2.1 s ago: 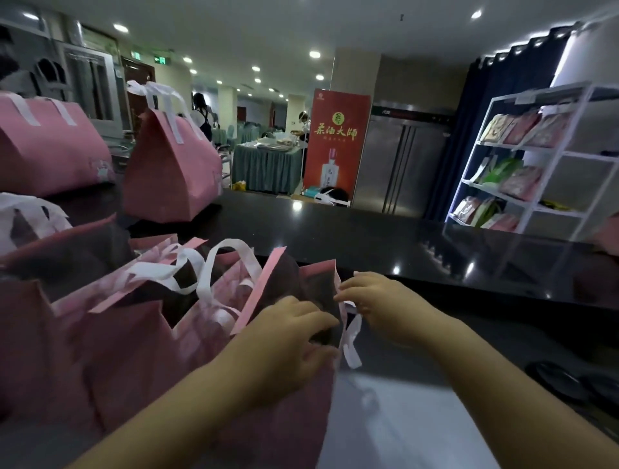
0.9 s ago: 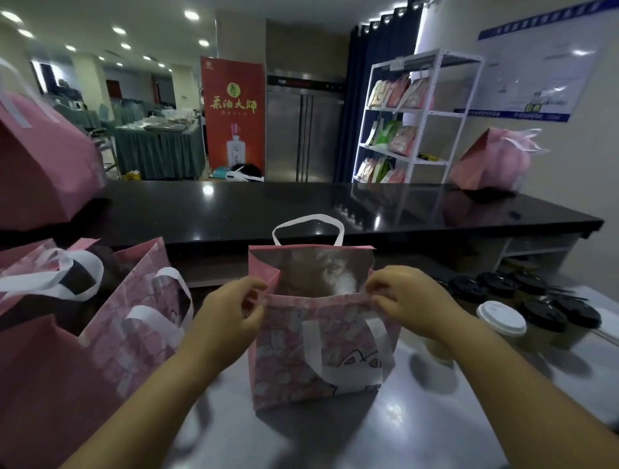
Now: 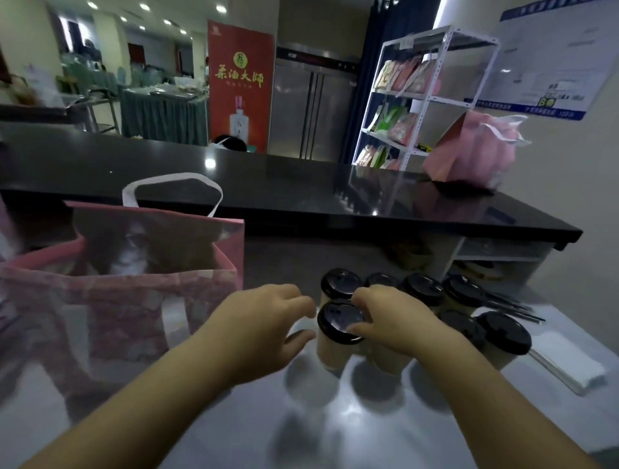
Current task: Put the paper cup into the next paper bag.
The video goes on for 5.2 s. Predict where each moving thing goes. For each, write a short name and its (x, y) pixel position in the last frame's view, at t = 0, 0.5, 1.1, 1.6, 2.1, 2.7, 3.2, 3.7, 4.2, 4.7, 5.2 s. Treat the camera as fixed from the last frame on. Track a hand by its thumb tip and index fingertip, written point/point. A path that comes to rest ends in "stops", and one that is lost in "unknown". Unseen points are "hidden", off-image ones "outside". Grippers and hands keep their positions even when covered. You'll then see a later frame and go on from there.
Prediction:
pink paper bag with cat print: (131, 300) (131, 300) (131, 300) (137, 304) (137, 303) (134, 301) (141, 301) (140, 307) (150, 308) stops
paper cup with black lid: (339, 334) (339, 335) (298, 204) (130, 228) (168, 286) (114, 303) (110, 309) (120, 324) (126, 300) stops
left hand: (322, 327)/(323, 305) (316, 346)/(312, 328) (225, 232)/(219, 226) (72, 241)/(112, 225) (41, 277)/(35, 248) (20, 315)/(31, 246) (19, 310)/(40, 253) (25, 306)/(44, 255) (52, 259)/(65, 235) (246, 247)/(243, 236) (323, 275)/(312, 261)
right hand: (345, 324)/(349, 299) (332, 337)/(339, 304) (289, 200)/(310, 153) (100, 220)/(148, 178) (159, 301)/(157, 250) (109, 310)/(109, 266) (121, 315)/(99, 276) (133, 329)/(115, 296) (120, 260)/(113, 242) (307, 264)/(308, 245) (333, 298)/(328, 266)

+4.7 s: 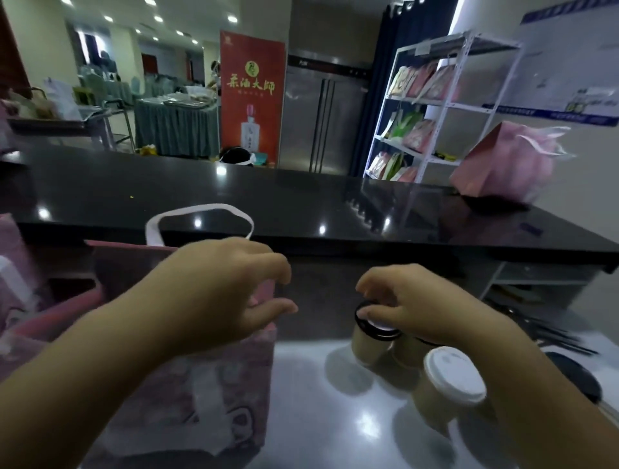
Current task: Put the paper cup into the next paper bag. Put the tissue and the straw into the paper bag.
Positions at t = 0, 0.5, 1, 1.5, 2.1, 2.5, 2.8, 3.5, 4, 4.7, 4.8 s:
paper cup with black lid: (373, 334) (374, 332) (373, 251) (169, 248) (195, 337) (203, 347) (203, 353) (179, 329) hidden hidden hidden
left hand: (299, 312)/(290, 292) (374, 326)/(357, 306) (324, 285)/(301, 275) (120, 292)/(127, 271) (84, 381)/(132, 241) (92, 391)/(138, 246) (100, 376)/(137, 245) (125, 297)/(151, 253) (406, 407)/(398, 350) outside outside
right hand: (355, 313)/(352, 287) (370, 336)/(361, 297) (368, 239)/(362, 189) (162, 235)/(174, 180) (206, 357)/(164, 308) (211, 361)/(188, 313) (212, 365)/(188, 325) (188, 299)/(181, 273) (434, 404)/(421, 358) outside outside

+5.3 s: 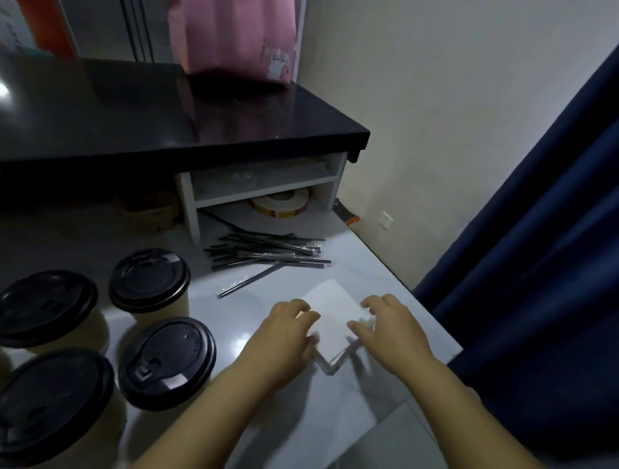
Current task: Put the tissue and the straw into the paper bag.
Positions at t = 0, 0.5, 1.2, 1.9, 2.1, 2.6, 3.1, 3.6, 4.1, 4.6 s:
white tissue: (332, 319) (334, 312) (341, 327) (337, 329) (338, 317) (314, 315) (307, 312) (305, 312) (283, 270) outside
wrapped black straws: (273, 249) (273, 249) (273, 249) (273, 249) (273, 249) (273, 249) (279, 244) (287, 231) (259, 218) outside
left hand: (317, 330)/(320, 309) (320, 326)/(315, 306) (324, 316)/(320, 300) (318, 320)/(322, 316) (321, 311)/(320, 308) (296, 306)/(292, 282) (291, 302)/(286, 281) (289, 302)/(283, 286) (265, 260)/(273, 254) unknown
right hand: (348, 318)/(360, 298) (344, 301)/(349, 293) (345, 302)/(352, 301) (346, 292)/(357, 288) (346, 294)/(355, 288) (313, 261)/(314, 252) (315, 250)/(314, 252) (324, 238)/(319, 242) (308, 216)/(299, 223) (123, 292)/(90, 271)

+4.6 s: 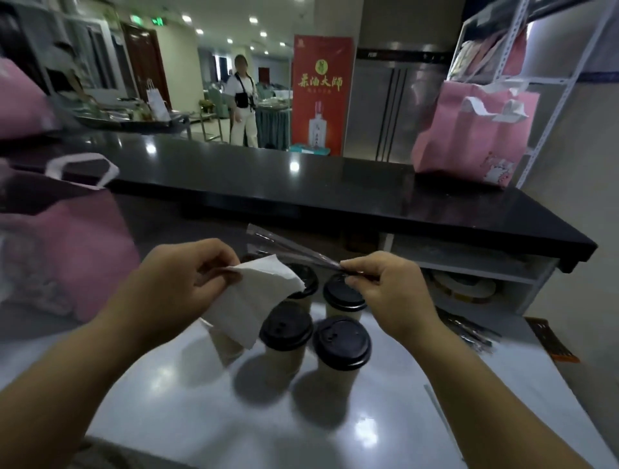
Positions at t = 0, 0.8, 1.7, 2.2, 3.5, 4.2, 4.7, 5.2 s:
pink paper bag with cat print: (70, 251) (70, 251) (70, 251) (70, 251) (67, 261) (62, 261) (72, 270) (67, 270)
white tissue: (251, 295) outside outside (21, 188) hidden hidden hidden hidden
wrapped black straws: (302, 252) (58, 164) hidden hidden hidden hidden hidden hidden
left hand: (233, 281)/(243, 274) outside outside outside outside outside outside (1, 215)/(16, 200)
right hand: (348, 278)/(340, 261) (84, 178)/(83, 163) (6, 172)/(31, 154) (30, 173)/(28, 173) (39, 217)/(45, 210) (45, 208)/(44, 201) (67, 224)/(53, 215) (20, 211)/(40, 199)

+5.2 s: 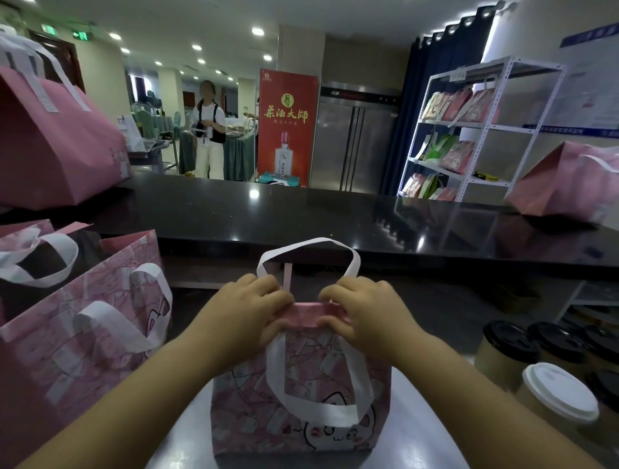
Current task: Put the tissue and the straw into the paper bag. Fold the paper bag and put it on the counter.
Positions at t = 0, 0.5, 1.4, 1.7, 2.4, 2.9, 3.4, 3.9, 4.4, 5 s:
pink paper bag with cat print: (302, 379) (298, 383) (296, 324) (297, 235) (299, 203) (285, 204) (236, 189) (165, 179) (158, 165) (158, 165)
pink paper bag with cat print: (82, 324) (82, 324) (82, 324) (82, 324) (82, 324) (82, 324) (82, 324) (82, 324) (82, 324) (27, 330)
left hand: (289, 326)/(293, 300) (277, 319)/(264, 315) (195, 253)/(233, 232) (204, 123)/(223, 95) (312, 191)/(292, 153) (281, 205)/(254, 180) (195, 168)/(193, 148) (91, 157)/(94, 149) (80, 158)/(73, 145) (82, 278)/(79, 261)
right hand: (315, 315)/(316, 293) (338, 322)/(355, 319) (384, 252)/(377, 243) (392, 135)/(389, 124) (323, 128)/(323, 132) (322, 195)/(319, 183) (258, 165)/(253, 158) (169, 167)/(159, 151) (138, 160)/(139, 150) (153, 252)/(137, 249)

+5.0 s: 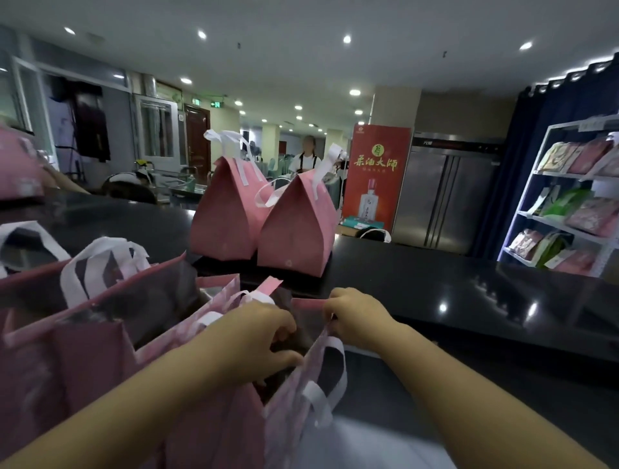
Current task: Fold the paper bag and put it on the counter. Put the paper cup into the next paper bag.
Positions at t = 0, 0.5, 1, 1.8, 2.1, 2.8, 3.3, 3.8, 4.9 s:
pink paper bag with cat print: (256, 387) (355, 442) (426, 459) outside stops
paper cup with white lid: hidden hidden outside outside outside outside outside outside (508, 446)
left hand: (308, 351)/(296, 330) (297, 408)/(307, 382) (381, 395)/(374, 382) (564, 443)/(545, 412) outside outside outside (514, 413)/(514, 399) (458, 451)/(466, 354)
right hand: (328, 319)/(314, 313) (415, 400)/(419, 396) (550, 430)/(539, 423) outside outside outside outside outside outside/(456, 394)

